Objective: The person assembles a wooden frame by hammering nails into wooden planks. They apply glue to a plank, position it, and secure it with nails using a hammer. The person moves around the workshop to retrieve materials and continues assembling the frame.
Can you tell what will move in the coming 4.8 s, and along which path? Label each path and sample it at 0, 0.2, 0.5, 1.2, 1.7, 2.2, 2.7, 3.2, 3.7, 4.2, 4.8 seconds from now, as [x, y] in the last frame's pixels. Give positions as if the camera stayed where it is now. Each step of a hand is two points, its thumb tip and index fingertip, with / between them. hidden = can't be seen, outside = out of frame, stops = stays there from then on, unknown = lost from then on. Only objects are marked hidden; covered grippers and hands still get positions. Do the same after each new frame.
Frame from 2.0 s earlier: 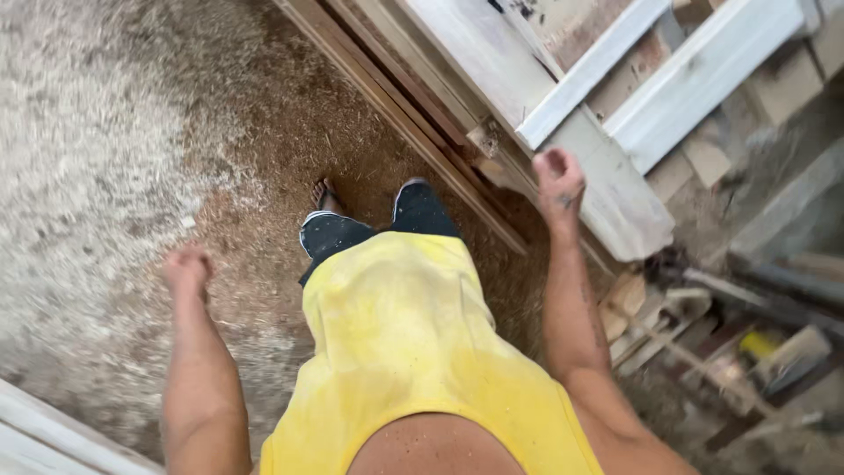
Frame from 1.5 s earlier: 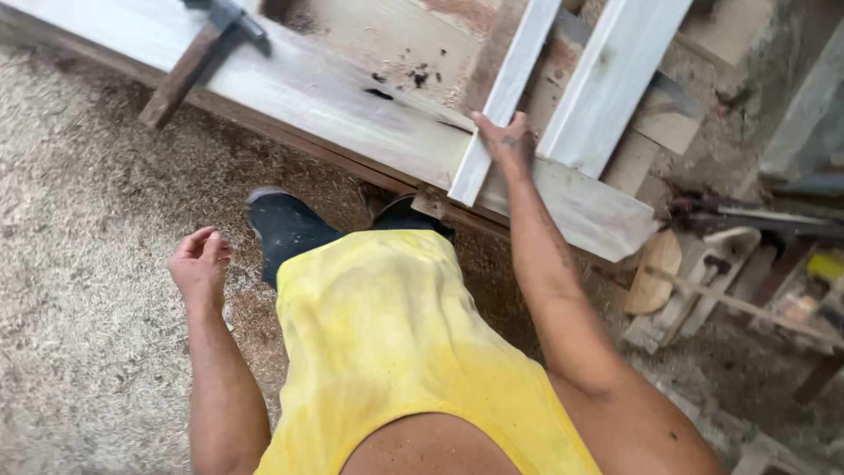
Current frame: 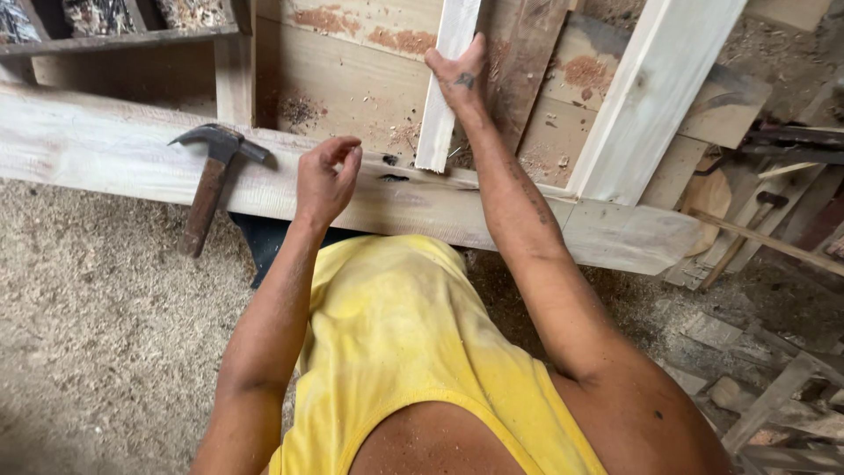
claw hammer with wooden handle: [212, 178] [212, 178] [212, 178] [212, 178] [217, 177] [225, 177] [278, 192] [365, 191] [320, 202] [296, 204] [296, 206]
narrow white wooden slat: [452, 46] [449, 43] [437, 75] [438, 71] [440, 65] [441, 54] [437, 75] [434, 76] [431, 76] [431, 96] [431, 99]
left hand: [358, 149]/[359, 140] [367, 140]/[366, 134] [399, 136]/[394, 134] [420, 134]/[398, 124] [233, 206]/[199, 202] [252, 215]/[243, 218] [287, 219]/[278, 224] [363, 211]/[355, 192] [327, 222]/[320, 209] [305, 231]/[300, 230] [307, 230]/[300, 230]
right hand: [424, 45]/[466, 22] [419, 41]/[470, 15] [416, 40]/[453, 13] [400, 77]/[432, 68] [408, 83]/[437, 70] [409, 88]/[434, 71] [409, 90]/[439, 69] [408, 82]/[425, 68] [399, 82]/[450, 62] [417, 169]/[419, 144] [415, 155]/[416, 140]

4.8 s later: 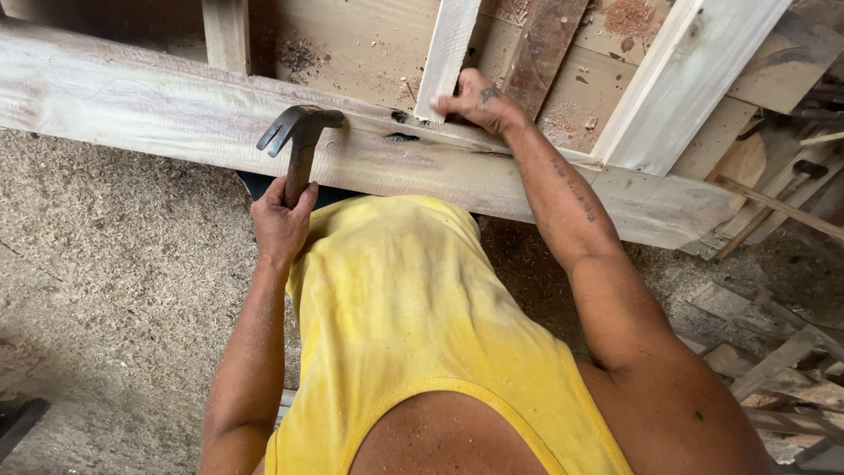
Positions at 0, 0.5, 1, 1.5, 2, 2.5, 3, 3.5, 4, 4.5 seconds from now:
claw hammer with wooden handle: [301, 158] [274, 137] [275, 142] [275, 142] [275, 142] [275, 142] [277, 138] [279, 138] [301, 91] [348, 34]
narrow white wooden slat: [451, 40] [448, 41] [447, 47] [443, 55] [443, 53] [448, 44] [448, 47] [451, 43] stops
left hand: [312, 185]/[306, 185] [285, 159]/[260, 147] [441, 164]/[403, 112] [458, 167]/[416, 121] [370, 134]/[395, 106] [379, 142]/[394, 128] [274, 158]/[242, 142] [286, 175]/[262, 160] [310, 134]/[296, 114] [340, 60]/[335, 32]
right hand: [430, 105]/[431, 87] [432, 88]/[434, 96] [428, 81]/[429, 89] [426, 81]/[426, 87] [426, 81]/[435, 96] [430, 77]/[432, 84] [431, 106]/[432, 95] [433, 107]/[433, 95] [425, 126]/[436, 98] [428, 130]/[431, 112]

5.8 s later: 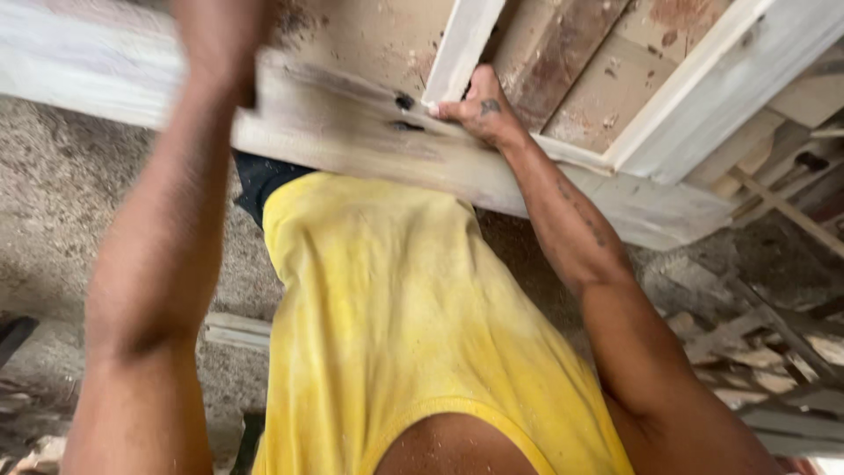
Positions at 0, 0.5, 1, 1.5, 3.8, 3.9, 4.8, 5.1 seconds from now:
claw hammer with wooden handle: [247, 86] [355, 4] [279, 9] [361, 59] hidden [513, 50] [515, 33] [515, 27]
narrow white wooden slat: [466, 40] [463, 28] [462, 39] [472, 41] [460, 99] [468, 81] [488, 77] [488, 77]
left hand: [302, 1]/outside [341, 56]/[335, 39] [326, 23]/[329, 10] [350, 83]/[350, 37] unknown
right hand: [432, 110]/[444, 90] [434, 112]/[438, 87] [431, 110]/[438, 92] [445, 98]/[444, 81] [424, 115]/[481, 97] [423, 113]/[479, 95] [493, 129]/[522, 118] [466, 113]/[515, 87]

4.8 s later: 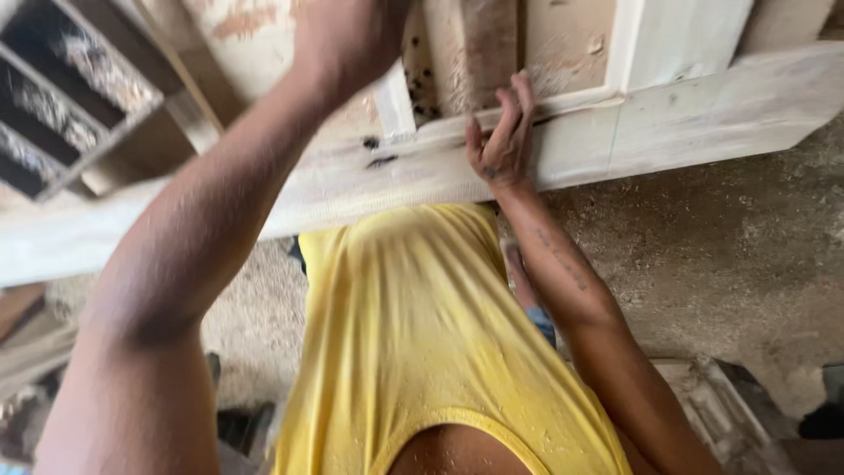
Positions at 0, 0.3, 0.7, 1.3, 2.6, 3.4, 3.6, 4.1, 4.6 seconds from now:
claw hammer with wooden handle: [403, 25] [396, 21] [283, 155] [288, 183] [284, 95] outside outside outside outside
narrow white wooden slat: [393, 92] [393, 92] [393, 92] [393, 92] [393, 92] outside outside outside outside
right hand: [473, 113]/[501, 87] [445, 112]/[480, 62] [561, 67]/[520, 22] [706, 62]/[638, 26] outside outside outside outside outside

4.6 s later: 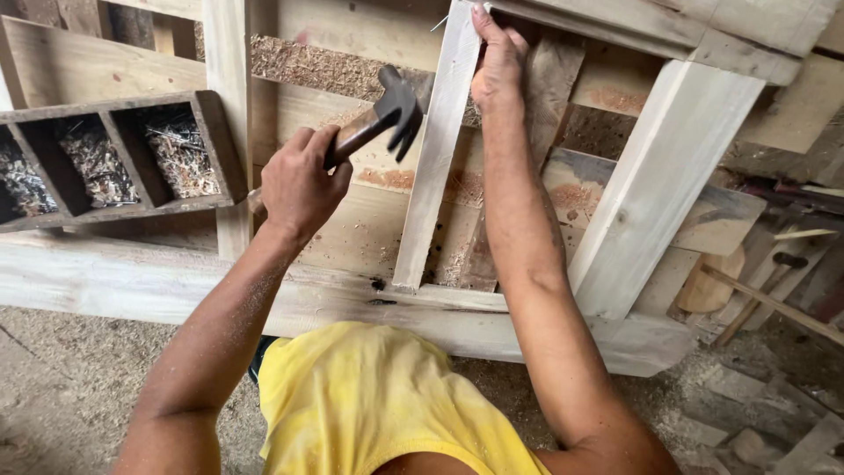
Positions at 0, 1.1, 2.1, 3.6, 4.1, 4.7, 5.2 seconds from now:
claw hammer with wooden handle: [359, 132] [422, 91] [429, 99] [424, 105] [459, 126] [486, 124] [490, 133]
narrow white wooden slat: [439, 139] [428, 148] [429, 159] [454, 103] [437, 177] [439, 222] [441, 214]
left hand: [342, 159]/[334, 132] [436, 85]/[455, 100] [445, 94]/[464, 106] [447, 103]/[458, 117] [434, 161]/[468, 128] [472, 151]/[501, 126] [472, 174]/[507, 153]
right hand: outside/[482, 9] [467, 3]/[482, 20] [473, 7]/[490, 19] [476, 3]/[514, 16] [453, 101]/[466, 88] [449, 114]/[431, 106] [460, 122]/[449, 107]

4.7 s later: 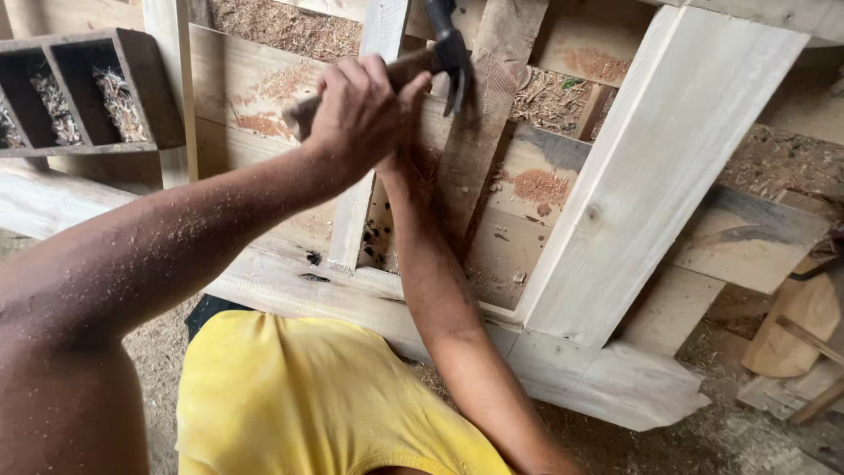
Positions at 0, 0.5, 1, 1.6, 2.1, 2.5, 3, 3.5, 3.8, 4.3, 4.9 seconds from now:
claw hammer with wooden handle: [409, 69] [414, 80] [416, 118] [400, 82] [428, 125] [411, 103] [389, 75] [314, 65] [349, 31] [366, 28] [361, 50]
narrow white wooden slat: [359, 185] [357, 174] [360, 178] [360, 154] [356, 185] [360, 153] [358, 160] [385, 68] [385, 127] [391, 127] [407, 153]
left hand: [393, 101]/[430, 74] [395, 130]/[436, 107] [386, 123]/[427, 97] [374, 112]/[419, 89] [385, 141]/[430, 92] [388, 132]/[432, 108] [366, 98]/[367, 69] [325, 61]/[350, 71] [364, 29]/[384, 36] [377, 28]/[400, 37] [369, 28]/[401, 38]
right hand: [361, 54]/[356, 50] [373, 63]/[373, 50] [371, 70]/[382, 54] [360, 78]/[381, 57] [361, 75]/[387, 52] [351, 75]/[362, 56] [363, 80]/[370, 64] outside outside [413, 58]/[437, 46] [448, 60]/[454, 24]

